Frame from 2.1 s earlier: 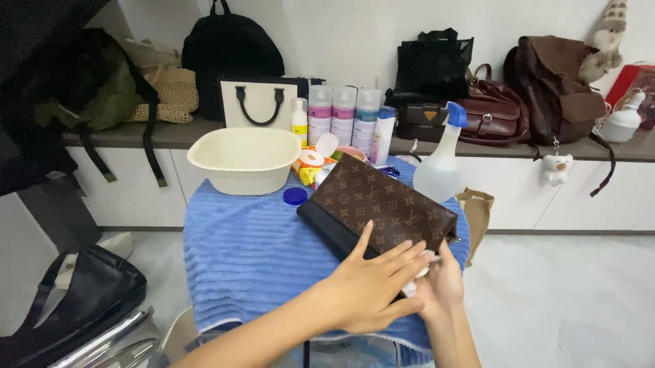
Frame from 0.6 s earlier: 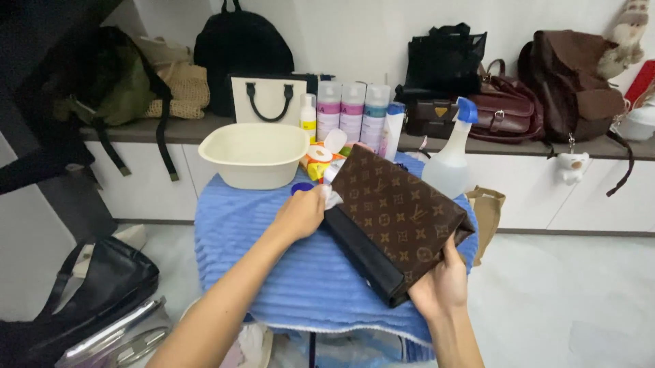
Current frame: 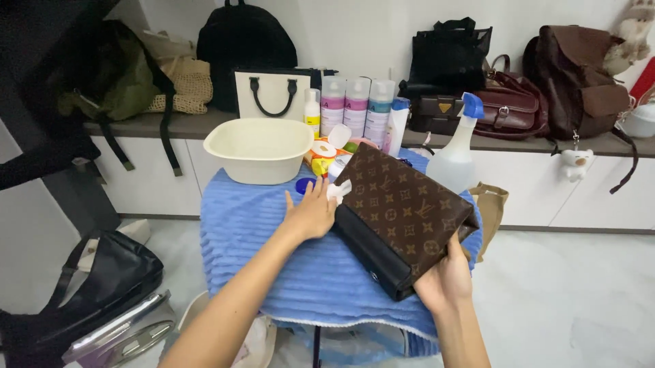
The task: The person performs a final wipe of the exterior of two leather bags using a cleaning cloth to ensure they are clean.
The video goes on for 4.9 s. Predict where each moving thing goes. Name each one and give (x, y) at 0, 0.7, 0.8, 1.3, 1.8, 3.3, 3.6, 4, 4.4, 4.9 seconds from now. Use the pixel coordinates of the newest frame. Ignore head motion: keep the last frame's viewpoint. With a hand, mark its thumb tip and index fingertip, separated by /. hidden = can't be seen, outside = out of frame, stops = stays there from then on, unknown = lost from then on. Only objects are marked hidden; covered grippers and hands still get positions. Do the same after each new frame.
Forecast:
brown monogram bag with black flap: (401, 220) (400, 222) (402, 215) (392, 205) (399, 203) (345, 200) (339, 199) (348, 201) (348, 203) (358, 204)
white cleaning wipe: (338, 191) (315, 199) (291, 179) (301, 164) (314, 144) (296, 244) (298, 174) (281, 209) (270, 228) (408, 120)
left hand: (335, 198)/(326, 178) (310, 203)/(327, 194) (287, 183)/(295, 161) (434, 301)/(471, 296) (308, 139)/(330, 116) (291, 256)/(299, 221) (309, 197)/(288, 146) (292, 246)/(285, 210) (281, 243)/(279, 240) (398, 124)/(385, 128)
right hand: (450, 222)/(419, 212) (423, 235)/(418, 219) (439, 236)/(426, 225) (431, 250)/(418, 240) (433, 247)/(418, 233) (380, 209)/(384, 182) (381, 209)/(378, 192) (381, 212)/(380, 192) (385, 213)/(382, 193) (383, 215)/(391, 178)

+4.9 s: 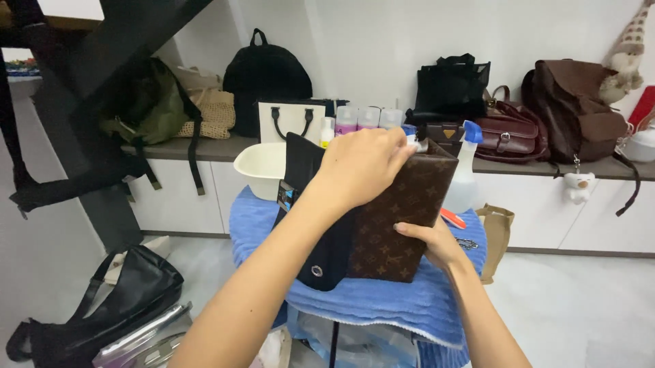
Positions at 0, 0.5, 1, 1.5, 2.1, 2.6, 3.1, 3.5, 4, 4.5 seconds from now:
brown monogram bag with black flap: (374, 217) (366, 212) (373, 245) (369, 267) (373, 234) (348, 257) (353, 262) (344, 265) stops
white cleaning wipe: (417, 145) (350, 154) (352, 281) (283, 268) (191, 225) (210, 245) (402, 215) (412, 218) (413, 195) (387, 231)
left hand: (408, 148)/(397, 152) (374, 176)/(350, 152) (367, 282)/(354, 294) (280, 246)/(275, 253) (220, 235)/(205, 238) (236, 237)/(229, 255) (385, 226)/(396, 198) (416, 235)/(410, 216) (417, 204)/(420, 210) (381, 226)/(382, 214)
right hand: (396, 228)/(401, 196) (396, 227)/(408, 190) (435, 233)/(430, 218) (435, 245)/(425, 234) (427, 207)/(422, 200) (403, 253)/(396, 224) (399, 219)/(400, 203) (452, 203)/(411, 207) (452, 206)/(422, 207) (518, 208)/(471, 181)

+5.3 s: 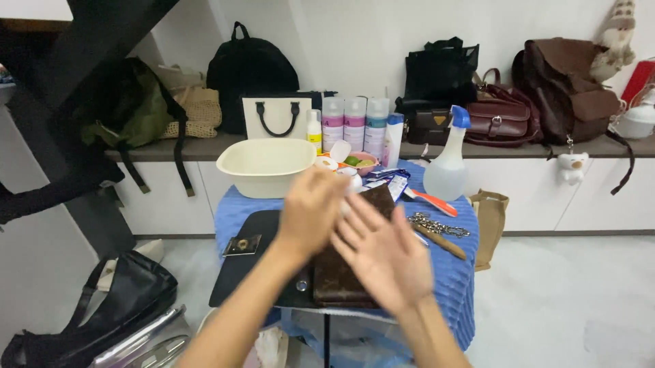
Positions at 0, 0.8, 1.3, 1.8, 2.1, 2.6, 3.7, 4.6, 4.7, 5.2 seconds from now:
brown monogram bag with black flap: (322, 266) (328, 262) (328, 265) (330, 261) (332, 262) (332, 261) (336, 258) stops
white cleaning wipe: (348, 182) (383, 223) (351, 206) (337, 224) (346, 212) (369, 240) (366, 301) (301, 228) (288, 212) (296, 234)
left hand: (340, 188)/(348, 179) (394, 207)/(384, 205) (385, 205)/(351, 201) (372, 225)/(330, 221) (369, 212)/(345, 202) (388, 232)/(370, 219) (380, 308)/(384, 271) (315, 234)/(315, 230) (305, 222)/(305, 211) (316, 255)/(321, 246)
right hand: (396, 204)/(343, 190) (386, 209)/(386, 194) stops

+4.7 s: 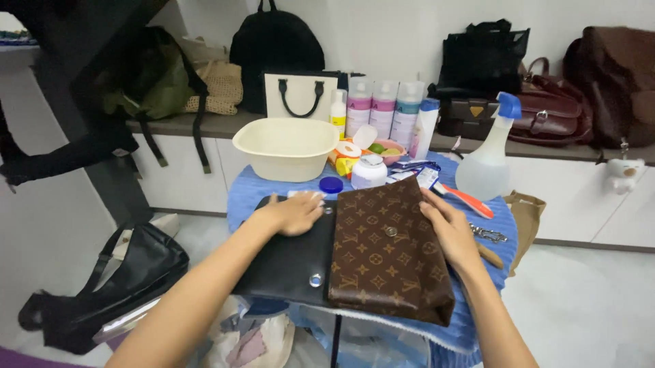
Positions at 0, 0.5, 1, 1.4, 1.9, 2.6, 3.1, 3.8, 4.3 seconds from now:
white cleaning wipe: (305, 196) (312, 220) (305, 230) (308, 252) (287, 254) (311, 233) (312, 231) (295, 199) (316, 213)
left hand: (323, 208)/(324, 196) (333, 246)/(339, 236) (311, 246)/(320, 240) (314, 261)/(327, 261) (289, 263)/(298, 265) (330, 253)/(337, 243) (350, 250)/(334, 235) (304, 199)/(306, 198) (319, 199)/(325, 200)

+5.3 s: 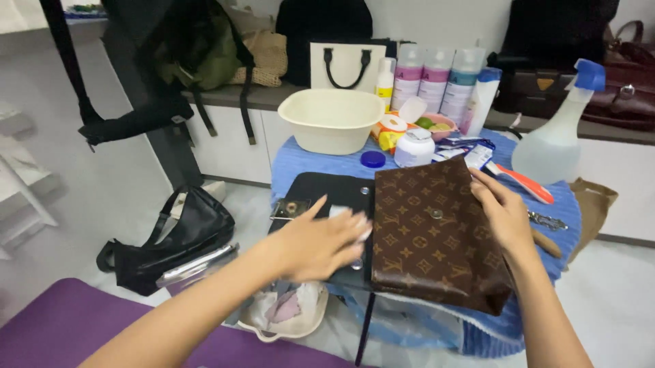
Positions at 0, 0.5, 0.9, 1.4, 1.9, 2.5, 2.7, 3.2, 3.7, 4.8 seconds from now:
white cleaning wipe: (350, 221) (293, 236) (285, 251) (321, 234) (363, 184) (340, 223) (343, 239) (324, 247) (310, 222) (335, 177)
left hand: (363, 250)/(371, 228) (304, 270)/(299, 226) (272, 266)/(290, 250) (324, 274)/(342, 237) (383, 195)/(385, 186) (343, 257)/(332, 264) (356, 294)/(366, 245) (330, 305)/(346, 254) (325, 261)/(325, 219) (355, 171)/(334, 170)
right hand: (472, 185)/(469, 169) (476, 188)/(467, 172) (466, 197)/(467, 172) (476, 198)/(476, 170) (478, 197)/(472, 169) (481, 197)/(470, 170) (480, 198)/(471, 170) (481, 200)/(469, 173) (481, 198)/(468, 170) (477, 196)/(466, 168)

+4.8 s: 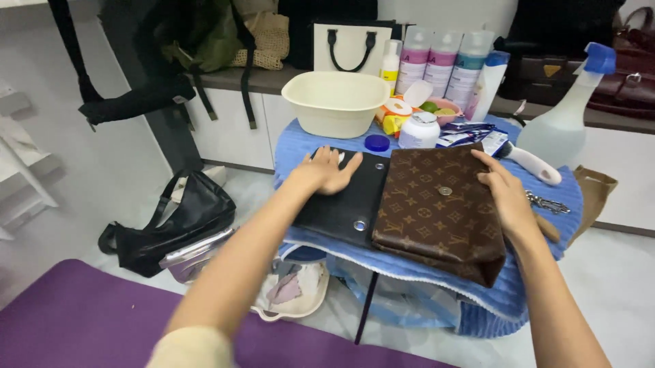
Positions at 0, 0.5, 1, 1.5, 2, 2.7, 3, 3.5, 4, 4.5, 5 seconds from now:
white cleaning wipe: (339, 158) (341, 157) (348, 182) (351, 181) (371, 174) (321, 177) (326, 203) (313, 187) (331, 198) (360, 238) (339, 220)
left hand: (359, 151)/(337, 152) (358, 151)/(340, 153) (382, 193)/(390, 187) (395, 196)/(385, 187) (384, 179)/(375, 177) (313, 167)/(329, 168) (319, 165)/(325, 156) (320, 220)/(316, 188) (336, 232)/(339, 210) (372, 270)/(375, 243) (356, 268)/(353, 223)
right hand: (481, 177)/(470, 149) (481, 174)/(469, 148) (480, 174)/(467, 147) (481, 174)/(468, 147) (481, 175)/(467, 148) (483, 175)/(470, 148) (483, 176)/(470, 149) (487, 175)/(471, 151) (488, 176)/(472, 152) (495, 171)/(472, 153) (496, 174)/(473, 154)

